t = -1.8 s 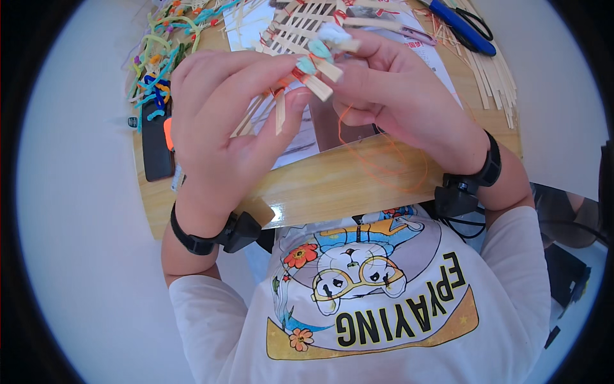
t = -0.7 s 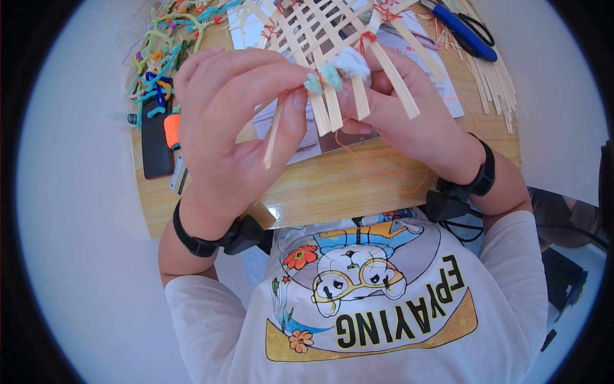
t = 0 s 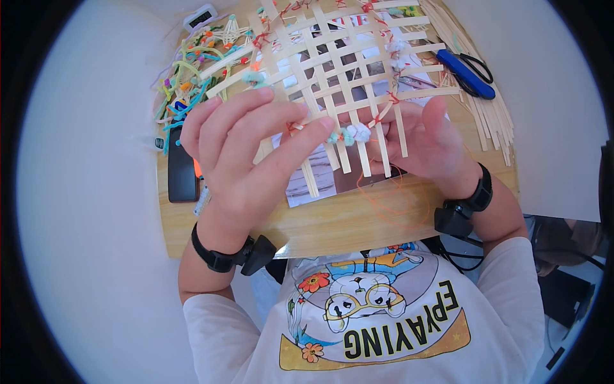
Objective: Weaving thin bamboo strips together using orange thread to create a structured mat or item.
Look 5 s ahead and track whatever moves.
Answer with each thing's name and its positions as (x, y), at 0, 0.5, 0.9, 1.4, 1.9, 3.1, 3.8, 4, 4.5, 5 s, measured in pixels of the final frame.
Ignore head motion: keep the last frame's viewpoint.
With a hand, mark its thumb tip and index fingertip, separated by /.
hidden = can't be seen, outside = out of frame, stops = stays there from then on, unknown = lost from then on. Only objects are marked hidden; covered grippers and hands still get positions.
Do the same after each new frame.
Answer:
woven bamboo strip lattice: (326, 65) (339, 55) (338, 62) (339, 79) (340, 81) (307, 79) (318, 98) (327, 102) (326, 98) (333, 104)
length of orange thread: (369, 190) (373, 182) (372, 189) (371, 188) (371, 191) (376, 172) (377, 182) stops
left hand: (292, 133)/(323, 128) (254, 108)/(228, 57) (281, 119)/(301, 96) (300, 128)/(315, 115) (303, 131)/(317, 114) (291, 122)/(295, 109) (304, 134)/(314, 121) (310, 134)/(311, 118) (304, 132)/(306, 117) (314, 141)/(311, 126)
right hand: (399, 101)/(346, 107) (372, 91)/(358, 121) (371, 91)/(367, 125) (360, 104)/(364, 137) (359, 104)/(361, 138) (385, 111)/(343, 130) (372, 150)/(358, 141) (366, 149)/(358, 138) (372, 140)/(363, 132) (366, 117)/(352, 114)

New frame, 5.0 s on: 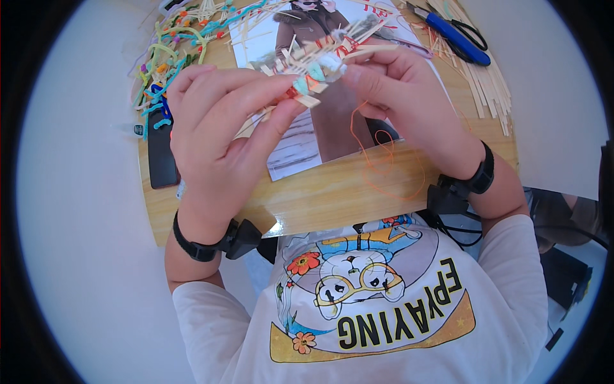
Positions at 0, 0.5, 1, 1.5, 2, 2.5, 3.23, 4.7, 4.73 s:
woven bamboo strip lattice: (305, 60) (296, 52) (308, 55) (312, 53) (306, 51) (298, 50) (294, 70) (314, 66) (312, 66)
length of orange thread: (363, 146) (363, 151) (367, 158) (368, 162) (367, 158) (365, 153) (360, 145) (301, 124) (302, 124)
left hand: (287, 103)/(280, 84) (279, 107)/(286, 92) (290, 106)/(298, 91) (288, 108)/(302, 98) (271, 97)/(280, 81) (276, 96)/(280, 82) (276, 95)/(268, 74) (281, 97)/(286, 84) (284, 97)/(290, 81)
right hand: (346, 74)/(330, 72) (339, 76)/(324, 71) (330, 102)/(334, 115) (327, 99)/(330, 111) (336, 104)/(325, 107) (342, 85)/(335, 110) (349, 90)/(332, 93) (344, 154)/(307, 144) (349, 155)/(312, 143)

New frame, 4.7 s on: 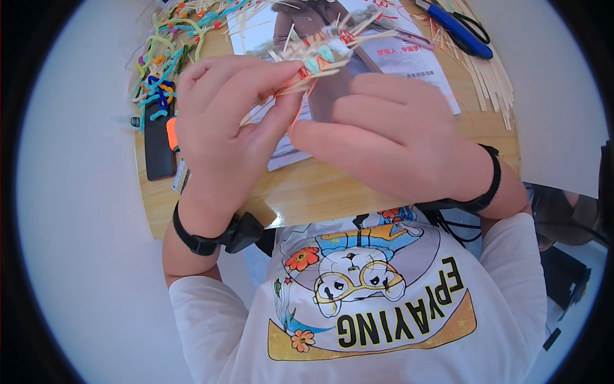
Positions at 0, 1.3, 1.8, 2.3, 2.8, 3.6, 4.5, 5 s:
woven bamboo strip lattice: (309, 54) (298, 40) (314, 52) (310, 47) (316, 55) (318, 55) (312, 51) (318, 78)
length of orange thread: (298, 113) (374, 130) (365, 148) (362, 144) (363, 151) (366, 154) (390, 113) (383, 126)
left hand: (280, 87)/(286, 70) (256, 98)/(270, 86) (288, 107)/(300, 92) (290, 99)/(300, 79) (302, 109)/(309, 89) (295, 107)/(305, 96) (256, 56)/(244, 37) (278, 57)/(255, 30)
right hand: (347, 145)/(308, 132) (373, 103)/(359, 85) (339, 81)/(334, 75) (347, 94)/(330, 88) (336, 98)/(320, 89) (332, 101)/(325, 102) (368, 32)/outside (343, 47)/(335, 39)

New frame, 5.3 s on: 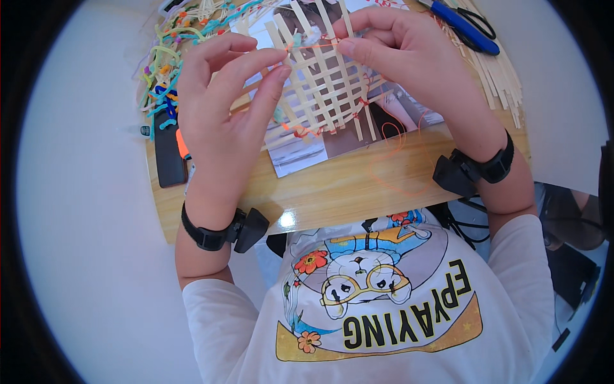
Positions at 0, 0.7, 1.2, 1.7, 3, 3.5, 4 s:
woven bamboo strip lattice: (321, 86) (308, 85) (281, 43) (271, 36) (334, 98) (315, 69) (309, 68)
length of orange thread: (388, 131) (390, 133) (387, 129) (340, 110) (382, 157) (403, 99) (390, 114)
left hand: (280, 72)/(276, 57) (276, 86)/(261, 70) (259, 89)/(254, 69) (257, 83)/(262, 62) (309, 129)/(339, 113) (287, 111)/(302, 92) (279, 109)/(294, 90)
right hand: (346, 50)/(341, 48) (340, 65)/(334, 51) (364, 62)/(348, 41) (378, 104)/(370, 95) (340, 81)/(340, 75) (391, 17)/(389, 16) (493, 69)/(488, 52)

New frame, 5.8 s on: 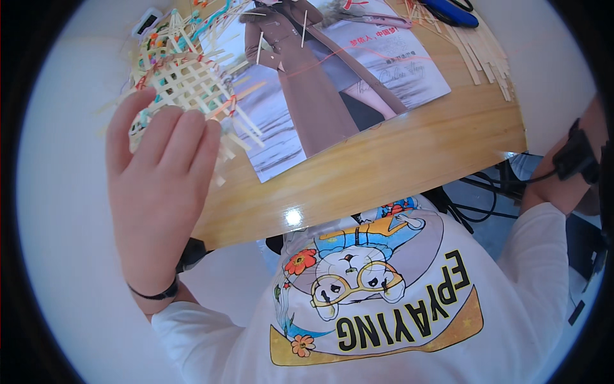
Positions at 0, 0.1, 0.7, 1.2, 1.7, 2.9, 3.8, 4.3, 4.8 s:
woven bamboo strip lattice: (187, 88) (189, 89) (222, 72) (242, 90) (256, 102) (252, 82) (250, 83) (254, 83) (254, 80)
length of orange thread: hidden hidden (299, 93) (290, 129) (310, 59) (356, 86) (304, 67) (295, 68) (293, 73)
left hand: (199, 152)/(206, 130) (204, 151)/(211, 135) (222, 136)/(245, 120) (256, 160)/(272, 151) (256, 156)/(273, 144) (253, 160)/(271, 152) (248, 154)/(284, 151) (268, 147)/(295, 146) (270, 146)/(293, 144)

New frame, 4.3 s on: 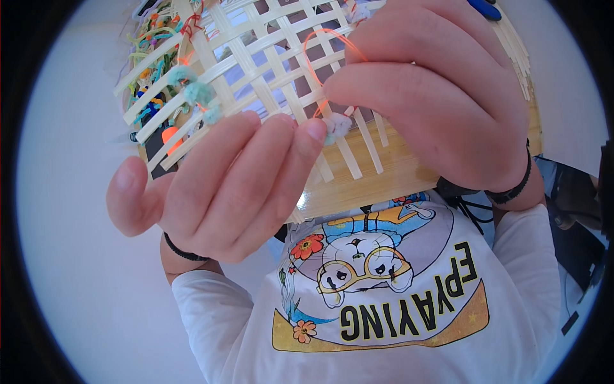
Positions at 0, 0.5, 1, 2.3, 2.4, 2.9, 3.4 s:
woven bamboo strip lattice: (264, 53) (265, 49) (268, 52) (276, 60) (267, 54) (267, 37) (234, 26)
length of orange thread: (319, 35) (316, 40) (316, 47) (338, 46) (368, 54) (302, 22) (301, 130)
left hand: (280, 128)/(315, 128) (282, 128)/(312, 126) (285, 131)/(312, 129) (259, 97)/(258, 79) (255, 83)/(251, 67) (250, 82)/(246, 62) (244, 90)/(257, 71)
right hand: (356, 107)/(344, 88) (360, 101)/(348, 80) (353, 98)/(340, 77) (324, 62)/(313, 40) (347, 41)/(336, 16) (298, 90)/(287, 86) (322, 156)/(319, 157)

